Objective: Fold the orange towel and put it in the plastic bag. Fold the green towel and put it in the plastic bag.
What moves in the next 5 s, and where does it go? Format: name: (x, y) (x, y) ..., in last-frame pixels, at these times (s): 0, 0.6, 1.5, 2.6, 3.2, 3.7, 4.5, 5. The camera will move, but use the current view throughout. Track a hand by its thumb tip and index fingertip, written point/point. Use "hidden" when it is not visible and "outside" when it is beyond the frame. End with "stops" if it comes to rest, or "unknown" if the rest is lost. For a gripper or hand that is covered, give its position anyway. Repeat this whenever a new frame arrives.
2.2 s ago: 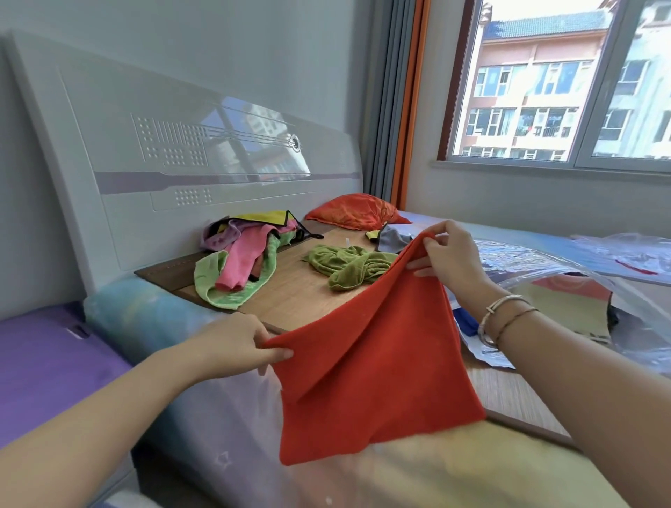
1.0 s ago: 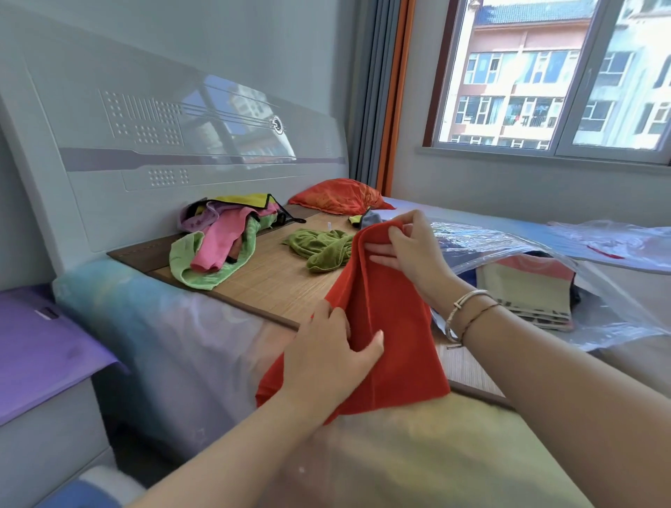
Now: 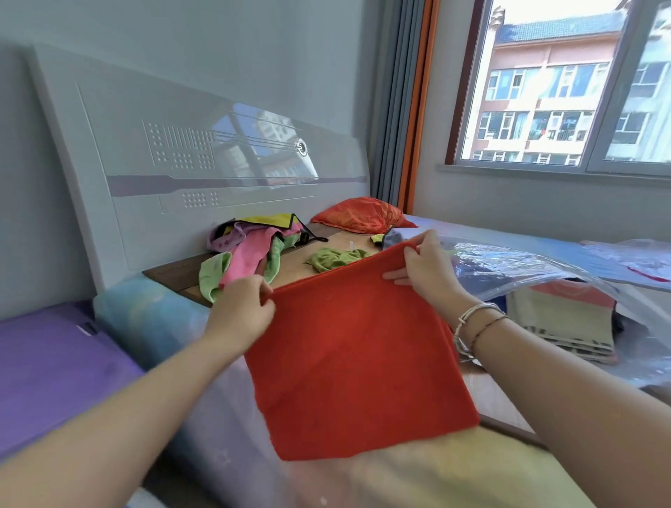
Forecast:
orange towel: (359, 358) (344, 354) (360, 361) (525, 356) (479, 310) (473, 305) (480, 312) (480, 312)
clear plastic bag: (556, 299) (556, 299) (556, 299) (556, 299) (556, 306) (548, 311) (533, 293) (533, 293)
left hand: (268, 299)/(270, 295) (283, 312)/(282, 308) (327, 333)/(320, 319) (455, 332)/(432, 303) (467, 285)/(454, 304) (455, 321)/(460, 338) (453, 310)/(455, 343) (311, 323)/(328, 334)
right hand: (411, 246)/(408, 242) (408, 257)/(404, 267) (360, 367)/(359, 338) (533, 341)/(530, 329) (502, 300)/(506, 284) (467, 322)/(460, 299) (474, 342)/(470, 317) (356, 333)/(353, 322)

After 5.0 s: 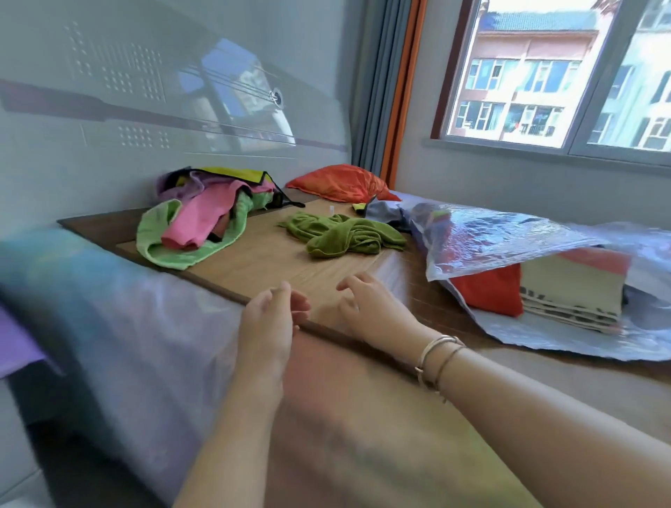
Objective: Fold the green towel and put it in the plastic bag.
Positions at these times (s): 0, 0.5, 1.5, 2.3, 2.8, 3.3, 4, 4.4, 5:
olive green patterned towel: (344, 234) (341, 234) (415, 331) (382, 350) (438, 391) (416, 374) (428, 420) (426, 420) (461, 438)
left hand: (282, 283)/(304, 297) (266, 291)/(285, 293) (423, 401)/(421, 411) (327, 341)/(321, 350) (369, 325)/(367, 340) (286, 304)/(301, 295) (397, 402)/(418, 386) (361, 380)/(356, 376) (488, 372)/(433, 313)
right hand: (341, 300)/(336, 288) (323, 257)/(328, 265) (580, 424)/(560, 391) (393, 391)/(444, 375) (512, 457)/(511, 445) (518, 440)/(545, 441) (435, 374)/(429, 376) (425, 380)/(434, 375) (519, 400)/(508, 393)

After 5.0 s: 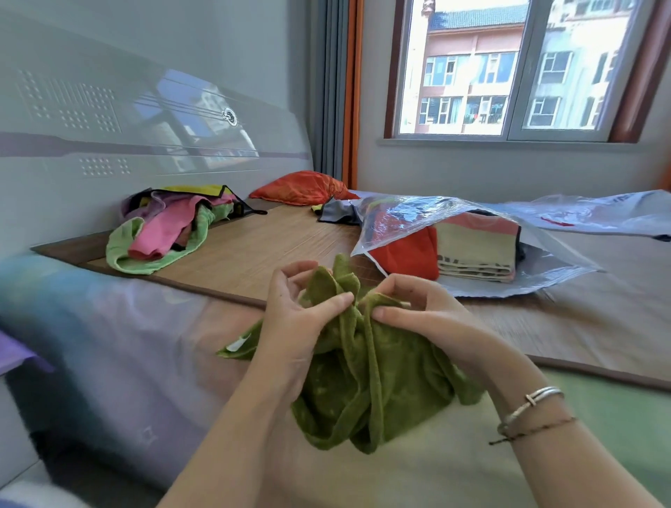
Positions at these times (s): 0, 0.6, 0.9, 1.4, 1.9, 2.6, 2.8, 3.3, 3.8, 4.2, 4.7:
olive green patterned towel: (367, 361) (371, 364) (371, 359) (386, 276) (391, 225) (375, 294) (367, 300) (363, 324) (368, 319) (339, 318) (279, 258)
left hand: (352, 298)/(319, 267) (365, 290)/(380, 286) (375, 284)/(357, 275) (369, 323)/(363, 291) (212, 212)/(194, 200) (189, 179)/(210, 171) (197, 178)/(220, 165) (249, 191)/(243, 200) (364, 143)/(359, 163) (363, 169)/(361, 164) (214, 107)/(230, 106)
right hand: (370, 311)/(369, 310) (377, 286)/(377, 278) (385, 276)/(386, 263) (411, 113)/(399, 107) (513, 18)/(494, 22) (530, 127)/(517, 127) (515, 153)/(504, 151) (482, 190)/(480, 210) (377, 141)/(388, 151) (381, 158)/(353, 152) (339, 129)/(332, 133)

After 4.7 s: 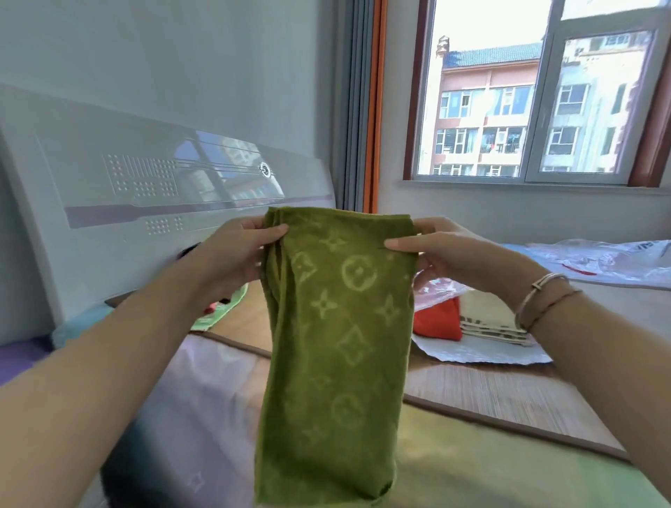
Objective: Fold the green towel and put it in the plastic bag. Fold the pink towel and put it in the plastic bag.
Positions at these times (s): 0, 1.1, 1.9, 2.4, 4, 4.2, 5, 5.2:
olive green patterned towel: (335, 351) (315, 361) (335, 348) (499, 377) (459, 294) (450, 295) stops
clear plastic bag: (477, 319) (477, 319) (477, 319) (477, 319) (484, 302) (477, 299) (471, 292) (471, 292)
left hand: (289, 231)/(300, 229) (264, 331)/(276, 347) (327, 323)/(325, 311) (460, 342)/(453, 335) (411, 286)/(418, 278) (404, 283)/(410, 287) (334, 310)/(331, 305) (271, 321)/(270, 315)
right hand: (384, 250)/(377, 248) (342, 312)/(353, 341) (356, 333)/(354, 296) (513, 344)/(512, 332) (402, 293)/(404, 286) (394, 292)/(391, 292) (398, 321)/(397, 319) (320, 328)/(316, 317)

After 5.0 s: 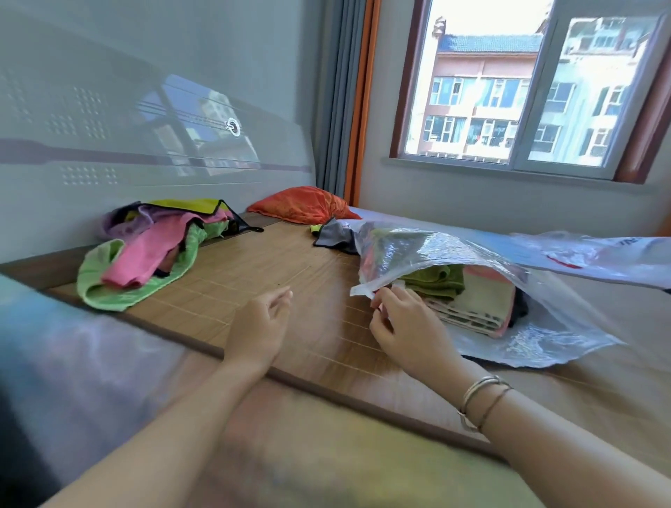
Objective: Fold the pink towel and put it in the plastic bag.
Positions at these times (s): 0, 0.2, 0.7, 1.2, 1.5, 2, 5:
pink towel: (149, 248) (149, 248) (154, 250) (220, 297) (288, 339) (308, 375) outside
left hand: (290, 293)/(289, 286) (207, 303)/(209, 294) (143, 285)/(141, 292) (272, 304)/(291, 308) (285, 336)/(299, 358) (253, 381)/(225, 373) (495, 414)/(461, 374)
right hand: (372, 311)/(372, 309) (270, 315)/(268, 300) (223, 316)/(226, 297) (283, 273)/(263, 298) (348, 340)/(336, 343) (387, 394)/(365, 390) (527, 468)/(511, 452)

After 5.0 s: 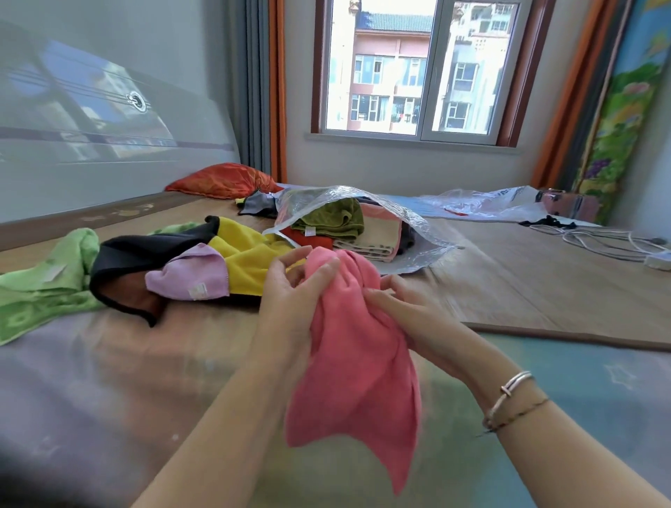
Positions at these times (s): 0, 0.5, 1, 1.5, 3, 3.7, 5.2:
pink towel: (354, 356) (324, 357) (350, 349) (360, 359) (363, 327) (360, 325) (369, 321)
left hand: (334, 263)/(320, 250) (286, 282)/(306, 295) (262, 242)/(269, 253) (274, 186)/(276, 184) (297, 316)/(281, 315) (291, 317)/(289, 316) (280, 301)/(278, 308)
right hand: (357, 294)/(356, 296) (336, 268)/(331, 289) (440, 239)/(419, 267) (533, 217)/(526, 236) (444, 320)/(458, 323) (447, 330)/(449, 327) (460, 318)/(456, 305)

